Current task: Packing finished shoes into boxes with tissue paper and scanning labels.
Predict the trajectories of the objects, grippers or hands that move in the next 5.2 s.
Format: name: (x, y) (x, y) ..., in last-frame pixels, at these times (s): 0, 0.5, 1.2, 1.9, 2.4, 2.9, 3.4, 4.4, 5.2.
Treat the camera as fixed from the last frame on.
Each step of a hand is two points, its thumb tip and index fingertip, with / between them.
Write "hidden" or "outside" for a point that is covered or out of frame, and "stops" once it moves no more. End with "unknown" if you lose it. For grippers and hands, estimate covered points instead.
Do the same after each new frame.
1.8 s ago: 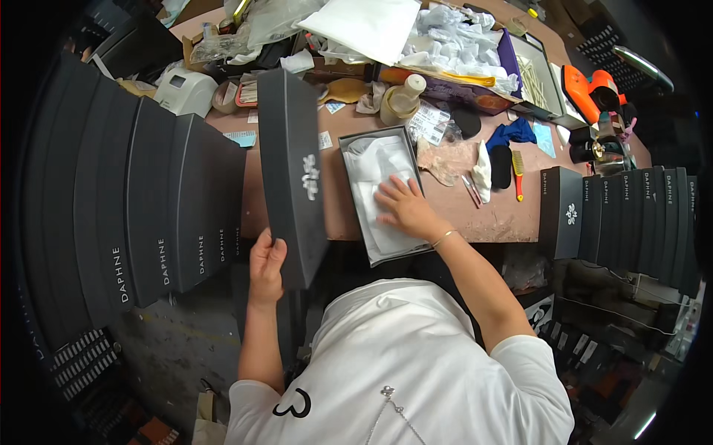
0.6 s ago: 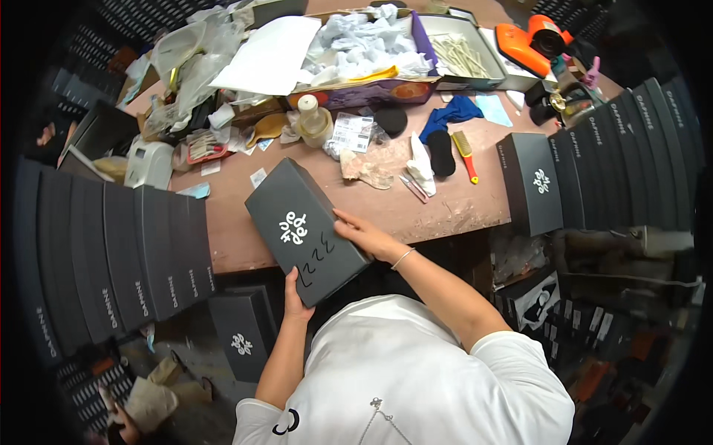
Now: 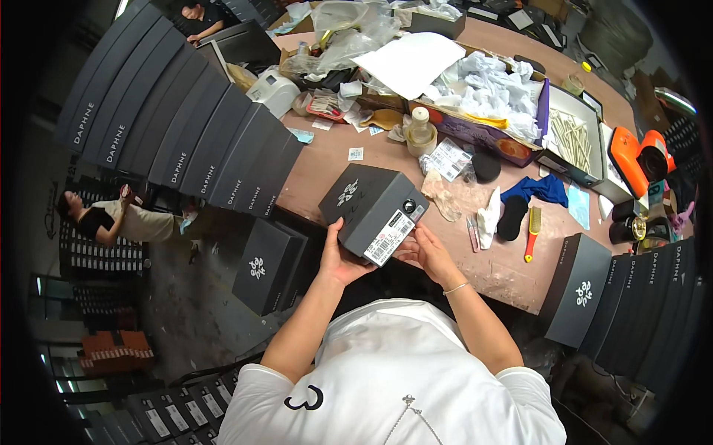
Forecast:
dark gray shoebox lid with white logo: (356, 198) (342, 182) (338, 175) (330, 166) (337, 173) (335, 175) (330, 168) (359, 182) (356, 183)
dark gray shoebox base with tissue-wrapped contents: (385, 224) (369, 207) (366, 201) (364, 184) (370, 194) (366, 198) (362, 188) (357, 197) (354, 199)
left hand: (339, 216)/(368, 219) (327, 201)/(355, 204) (330, 196)/(353, 197) (324, 189)/(346, 192) (334, 196)/(352, 196) (333, 199)/(350, 199) (322, 191)/(344, 192) (399, 221)/(400, 195) (405, 223)/(405, 197)
right hand: (417, 229)/(405, 218) (399, 215)/(385, 213) (450, 236)/(452, 230) (452, 224)/(459, 210) (452, 224)/(455, 208) (457, 216)/(458, 208) (463, 219)/(463, 214) (504, 213)/(505, 213) (468, 192)/(468, 187)

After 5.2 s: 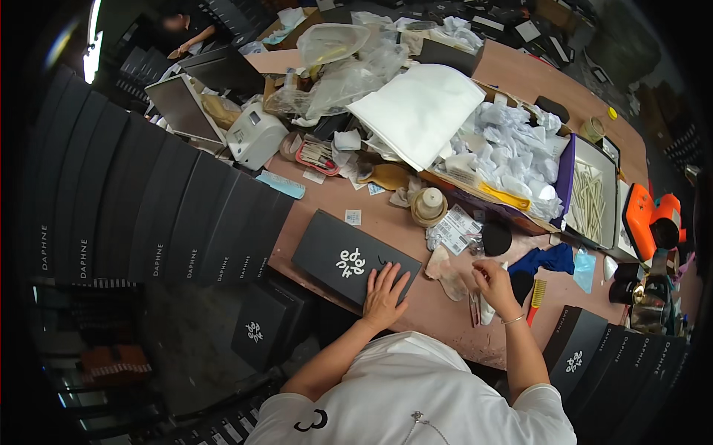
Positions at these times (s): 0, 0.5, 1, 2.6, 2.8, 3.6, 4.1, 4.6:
yellow wiping cloth: (389, 176) (389, 176) (387, 175) (433, 206) (434, 201) (437, 204) (397, 280) (396, 282)
left hand: (406, 299)/(407, 274) (368, 189)/(360, 171) (352, 177)/(345, 172) (392, 321)/(366, 275) (387, 318)/(365, 275) (394, 298)/(372, 265) (391, 309)/(395, 281) (395, 282)/(400, 257)
right hand: (475, 272)/(475, 265) (437, 299)/(439, 291) (419, 283)/(418, 272) (434, 208)/(430, 182) (436, 206)/(435, 180) (443, 208)/(441, 181) (411, 294)/(400, 276) (413, 274)/(403, 252)

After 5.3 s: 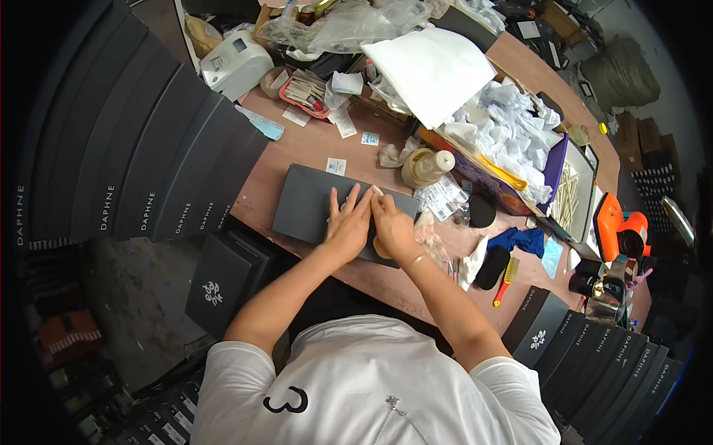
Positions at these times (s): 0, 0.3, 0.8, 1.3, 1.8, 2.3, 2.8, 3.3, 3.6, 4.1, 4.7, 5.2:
yellow wiping cloth: (381, 246) (375, 249) (387, 278) (390, 267) (387, 254) (370, 286) (376, 259) (377, 247) (370, 257) (384, 238) (387, 290) (416, 287)
left hand: (363, 228)/(372, 204) (359, 231)/(365, 207) (371, 246)/(379, 226) (373, 246)/(387, 224) (374, 238)/(383, 215) (359, 263)/(368, 237) (361, 244)/(371, 218) (366, 230)/(377, 206) (356, 241)/(364, 214) (371, 228)/(384, 203) (374, 264)/(389, 238) (349, 265)/(345, 263)
right hand: (382, 233)/(376, 204) (377, 229)/(369, 205) (390, 247)/(383, 222) (393, 246)/(388, 226) (390, 230)/(386, 211) (377, 252)/(372, 229) (379, 236)/(373, 214) (382, 226)/(377, 203) (371, 233)/(367, 212) (389, 222)/(386, 199) (394, 257)/(390, 236) (423, 246)/(441, 227)

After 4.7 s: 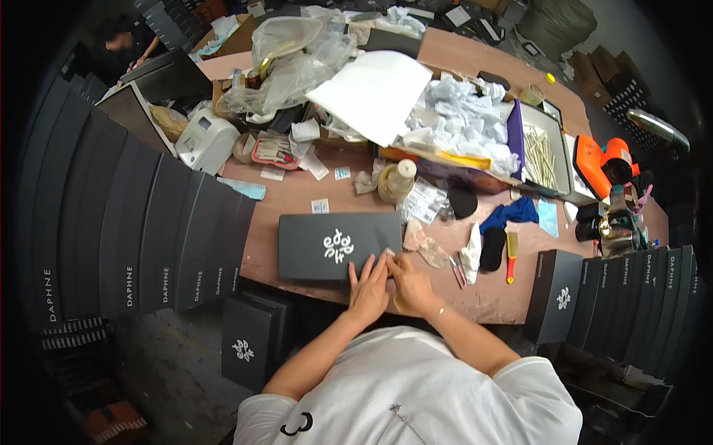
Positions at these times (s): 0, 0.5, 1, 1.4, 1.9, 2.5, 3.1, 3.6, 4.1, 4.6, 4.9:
dark gray shoebox lid with white logo: (339, 246) (339, 246) (338, 244) (340, 260) (311, 235) (296, 254) (389, 243) (415, 250) (356, 252) (341, 294) (256, 379)
dark gray shoebox base with tissue-wrapped contents: hidden hidden hidden hidden (363, 261) (356, 258) (321, 266) (344, 257) (364, 257) (355, 290) (275, 366)
yellow wiping cloth: (399, 300) (425, 290) (449, 279) (449, 279) (449, 279) (449, 279) (449, 279) (449, 279) (449, 279) hidden hidden
left hand: (380, 281)/(385, 253) (359, 290)/(356, 290) (333, 268)/(332, 268) (316, 269)/(318, 269) (279, 248)/(298, 241) (279, 270)/(294, 261) (341, 260)/(358, 243) (356, 275)/(343, 279) (352, 273)/(345, 275) (344, 325)/(322, 293) (286, 399)/(280, 366)
right hand: (396, 270)/(385, 251) (419, 251)/(429, 228) (384, 255)/(391, 223) (370, 264)/(383, 250) (443, 227)/(443, 210) (377, 306)/(377, 302) (471, 257)/(452, 219) (451, 261)/(450, 228) (392, 250)/(395, 241) (399, 282)/(385, 261) (332, 359)/(300, 311)

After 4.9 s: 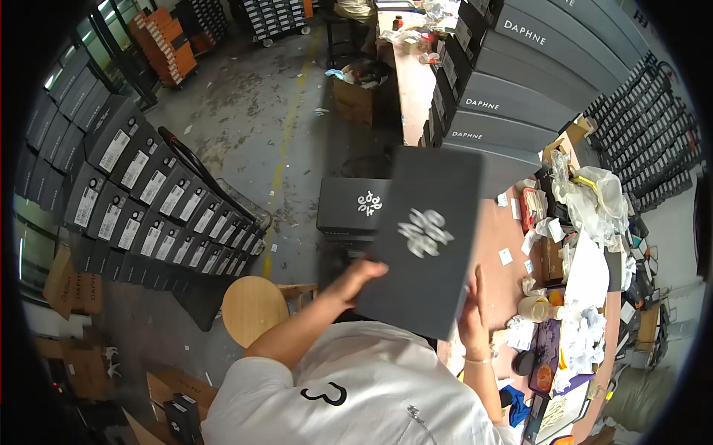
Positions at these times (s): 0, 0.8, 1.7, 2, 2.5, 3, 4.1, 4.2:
dark gray shoebox lid with white logo: (423, 238) (281, 140) (335, 100) (345, 54) (415, 21) (431, 34) stops
dark gray shoebox base with tissue-wrapped contents: (419, 251) (299, 148) (324, 113) (332, 63) (406, 31) (421, 42) stops
left hand: (382, 267)/(398, 253) (267, 148)/(286, 151) (322, 100)/(331, 117) (316, 62)/(329, 70) (388, 34)/(401, 15) (406, 32)/(418, 27) stops
right hand: (475, 308)/(477, 268) (358, 223)/(373, 207) (324, 120)/(321, 93) (332, 77)/(339, 50) (414, 53)/(439, 51) (471, 155)/(485, 160) (468, 171)/(483, 170) (468, 171)/(483, 170)

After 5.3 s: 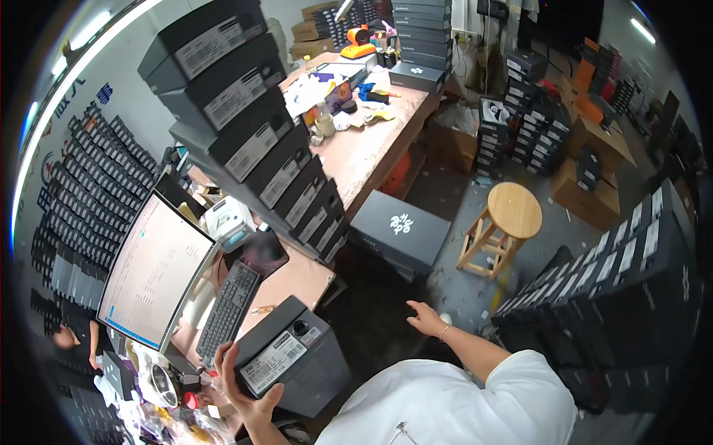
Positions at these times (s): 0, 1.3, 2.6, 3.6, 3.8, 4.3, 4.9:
dark gray shoebox lid with white logo: (265, 330) (383, 113) (352, 97) stops
dark gray shoebox base with tissue-wrapped contents: (295, 362) (418, 106) (362, 87) stops
barcode label sheet with blue backing: hidden (383, 58) (339, 80) (323, 58) (320, 63) (306, 138) (307, 110)
white size 230 barcode sticker: hidden hidden hidden (333, 91) (330, 92) (327, 75) (368, 85)
left hand: (280, 385)/(234, 344) (429, 134)/(382, 126) (372, 99)/(347, 103) (312, 95)/(317, 93) (309, 100)/(315, 98) (300, 160)/(302, 158) (373, 103)/(348, 98)
right hand: (409, 319)/(409, 301) (420, 182)/(414, 190) (348, 122)/(344, 120) (334, 82)/(328, 80) (330, 79)/(325, 76) (330, 68)/(328, 68) (365, 77)/(365, 76)

